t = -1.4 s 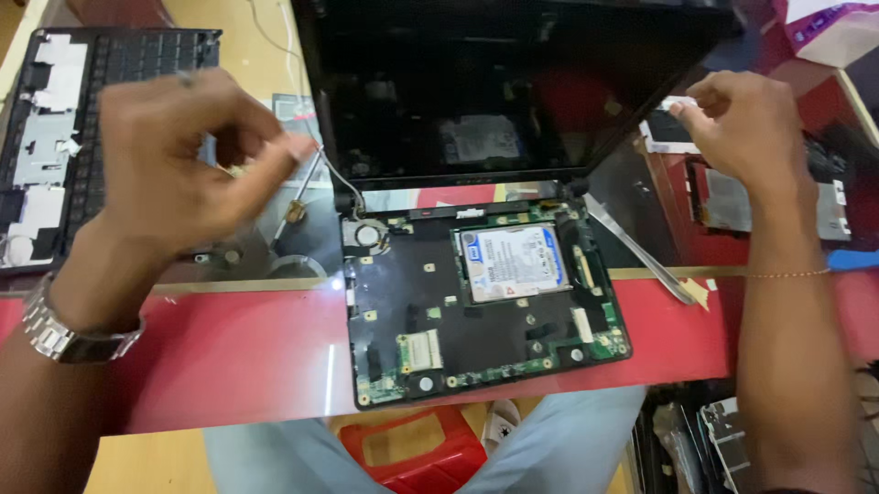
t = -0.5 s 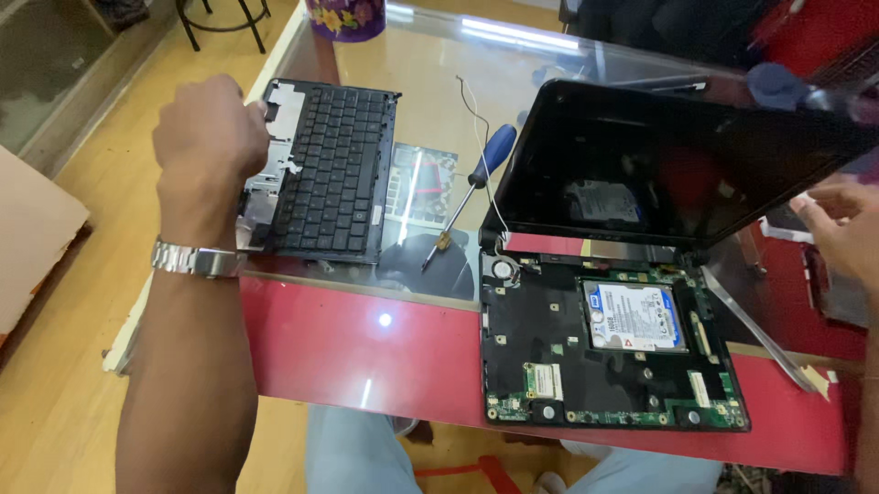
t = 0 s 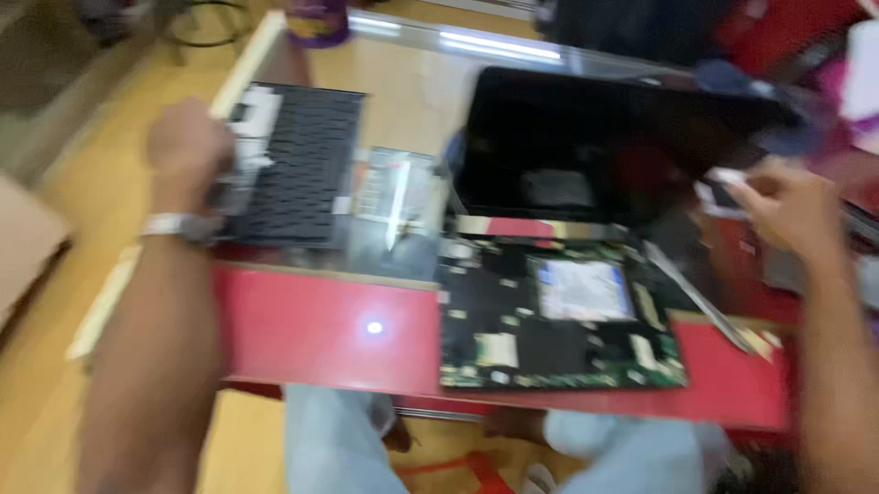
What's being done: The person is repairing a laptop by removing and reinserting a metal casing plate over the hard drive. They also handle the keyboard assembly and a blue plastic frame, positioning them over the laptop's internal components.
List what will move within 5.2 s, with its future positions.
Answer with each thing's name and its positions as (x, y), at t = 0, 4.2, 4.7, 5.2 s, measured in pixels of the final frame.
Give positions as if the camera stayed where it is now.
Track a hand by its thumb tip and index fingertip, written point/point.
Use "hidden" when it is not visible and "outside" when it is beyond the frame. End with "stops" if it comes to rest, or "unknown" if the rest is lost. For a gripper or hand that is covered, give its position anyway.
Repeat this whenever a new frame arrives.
silver metal casing plate: (810, 274) (603, 276) (516, 307) (508, 308)
right hand: (733, 191)/(741, 188) (627, 359)/(585, 246) (513, 372)/(497, 281) (507, 378)/(498, 286)

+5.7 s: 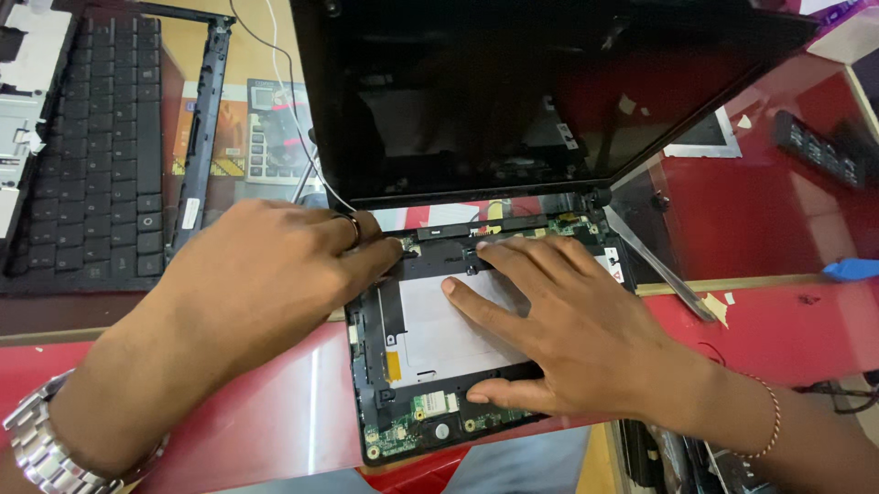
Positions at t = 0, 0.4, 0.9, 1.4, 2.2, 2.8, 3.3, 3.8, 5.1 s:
silver metal casing plate: (467, 322) (472, 323) (494, 322) (503, 322) (493, 314) (492, 306) (493, 304) (480, 312) (493, 316)
left hand: (347, 272)/(395, 250) (343, 268)/(385, 247) (324, 277)/(378, 247) (349, 252)/(384, 240) (337, 244)/(380, 237) (373, 277)/(391, 247) (457, 405)/(457, 327) (435, 421)/(440, 355) (421, 426)/(443, 374)
right hand: (472, 402)/(456, 293) (513, 417)/(483, 295) (591, 382)/(570, 281) (582, 383)/(554, 275) (573, 370)/(552, 267) (592, 371)/(592, 264) (629, 360)/(636, 296) (626, 354)/(629, 310) (655, 349)/(665, 322)

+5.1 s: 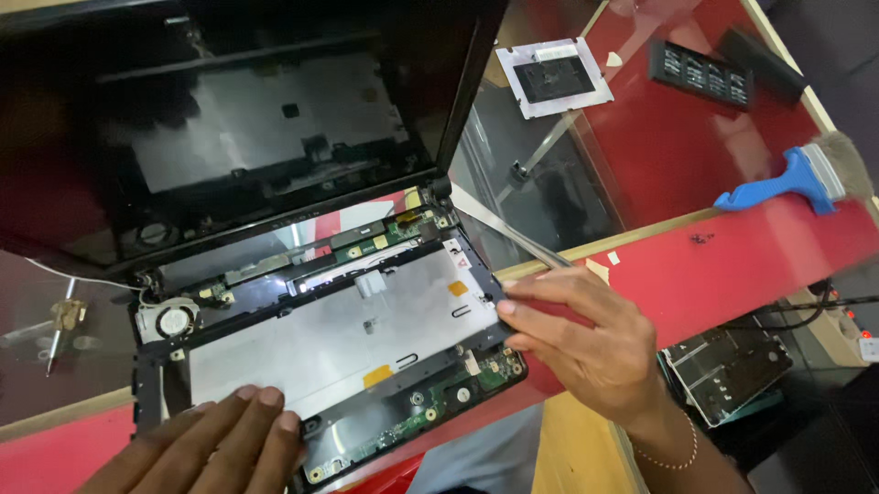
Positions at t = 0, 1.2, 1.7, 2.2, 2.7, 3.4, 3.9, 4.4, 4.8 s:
silver metal casing plate: (330, 343) (332, 346) (334, 337) (345, 332) (388, 385) (315, 357) (683, 264) (686, 96) (661, 94)
thin black and white antenna wires: (69, 276) (69, 276) (69, 276) (69, 276) (69, 276) (69, 276) (69, 276) (69, 276) (46, 221)
left hand: (288, 473)/(293, 415) (213, 470)/(216, 415) (251, 457)/(220, 394) (234, 487)/(223, 429) outside/(145, 477) (35, 404)/(35, 364) outside outside outside
right hand: (506, 340)/(505, 312) (491, 349)/(488, 319) (496, 339)/(487, 314) (515, 340)/(516, 322) (628, 293)/(642, 256) (540, 248)/(540, 178) (782, 317)/(837, 246) (717, 270)/(754, 246) (707, 262)/(692, 262)

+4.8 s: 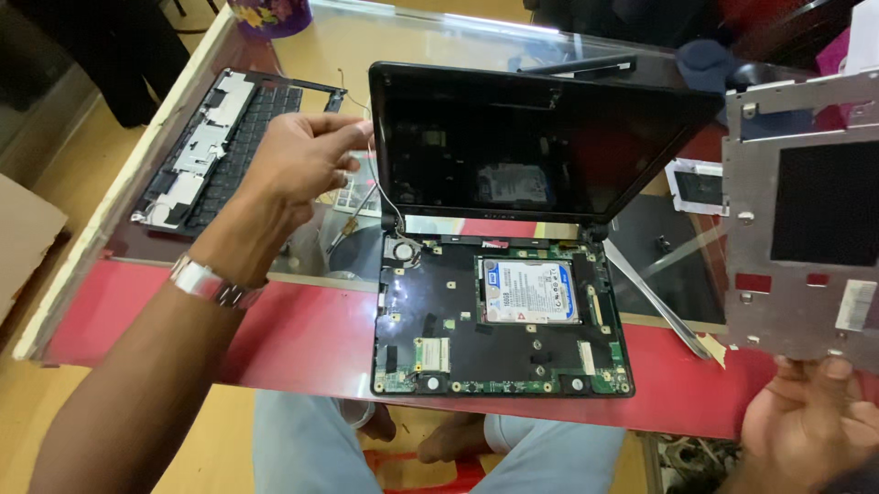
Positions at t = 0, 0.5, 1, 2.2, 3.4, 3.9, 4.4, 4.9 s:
silver metal casing plate: (810, 213) (799, 209) (775, 225) outside (797, 297) (829, 292) (729, 347) (665, 282)
thin black and white antenna wires: (374, 165) (477, 237) (505, 278) (514, 260) (511, 257) (508, 253) (519, 280) (509, 284)
left hand: (374, 132)/(373, 135) (449, 248)/(453, 240) (461, 292)/(478, 283) (472, 272)/(499, 257) (469, 265)/(497, 254) (469, 250)/(494, 239) (503, 313)/(510, 278) (486, 293)/(495, 272)
right hand: (833, 367)/(817, 370) (835, 367)/(878, 367) (833, 376)/(875, 386) (875, 404)/outside outside outside (790, 435)/(774, 455) (679, 356)/(667, 351)

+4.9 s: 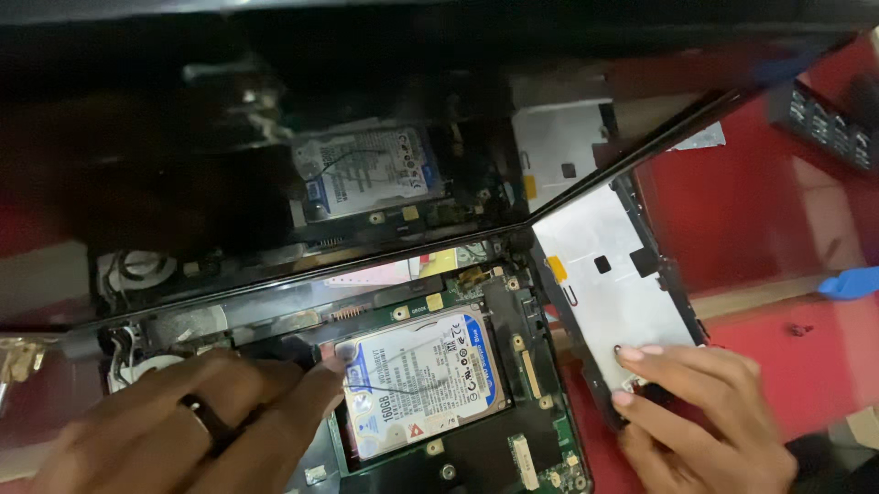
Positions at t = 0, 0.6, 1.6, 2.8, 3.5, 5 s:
silver metal casing plate: (611, 288) (589, 283) (567, 225) stops
thin black and white antenna wires: (378, 360) (347, 366) (356, 335) (342, 326) stops
left hand: (329, 426)/(338, 378) (276, 387)/(299, 374) (277, 365)/(270, 366) (254, 351)/(260, 346) (266, 354)/(267, 344) (262, 350)/(276, 340)
right hand: (635, 397)/(622, 401) (569, 387)/(578, 369) (482, 305)/(470, 299) (487, 300)/(474, 293) (477, 308)/(455, 301) (483, 307)/(444, 307)

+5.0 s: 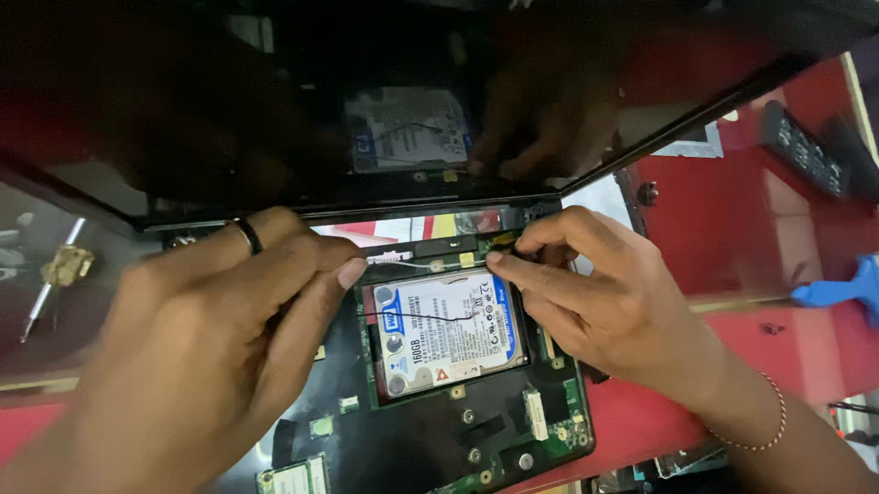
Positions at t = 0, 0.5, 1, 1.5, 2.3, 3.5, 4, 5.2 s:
thin black and white antenna wires: (405, 268) (402, 268) (402, 270) (403, 271) (412, 283) (435, 288) (444, 288) (343, 340)
left hand: (338, 277)/(346, 272) (335, 283)/(325, 283) (332, 285)/(335, 273) (335, 288)/(329, 283) (343, 319)/(342, 279) (376, 332)/(381, 321) (388, 311)/(396, 298) (190, 454)/(202, 378)
right hand: (523, 271)/(493, 264) (519, 269)/(499, 264) (528, 267)/(501, 259) (521, 270)/(494, 262) (546, 270)/(521, 264) (517, 273)/(532, 291) (532, 273)/(537, 245) (606, 263)/(613, 239)

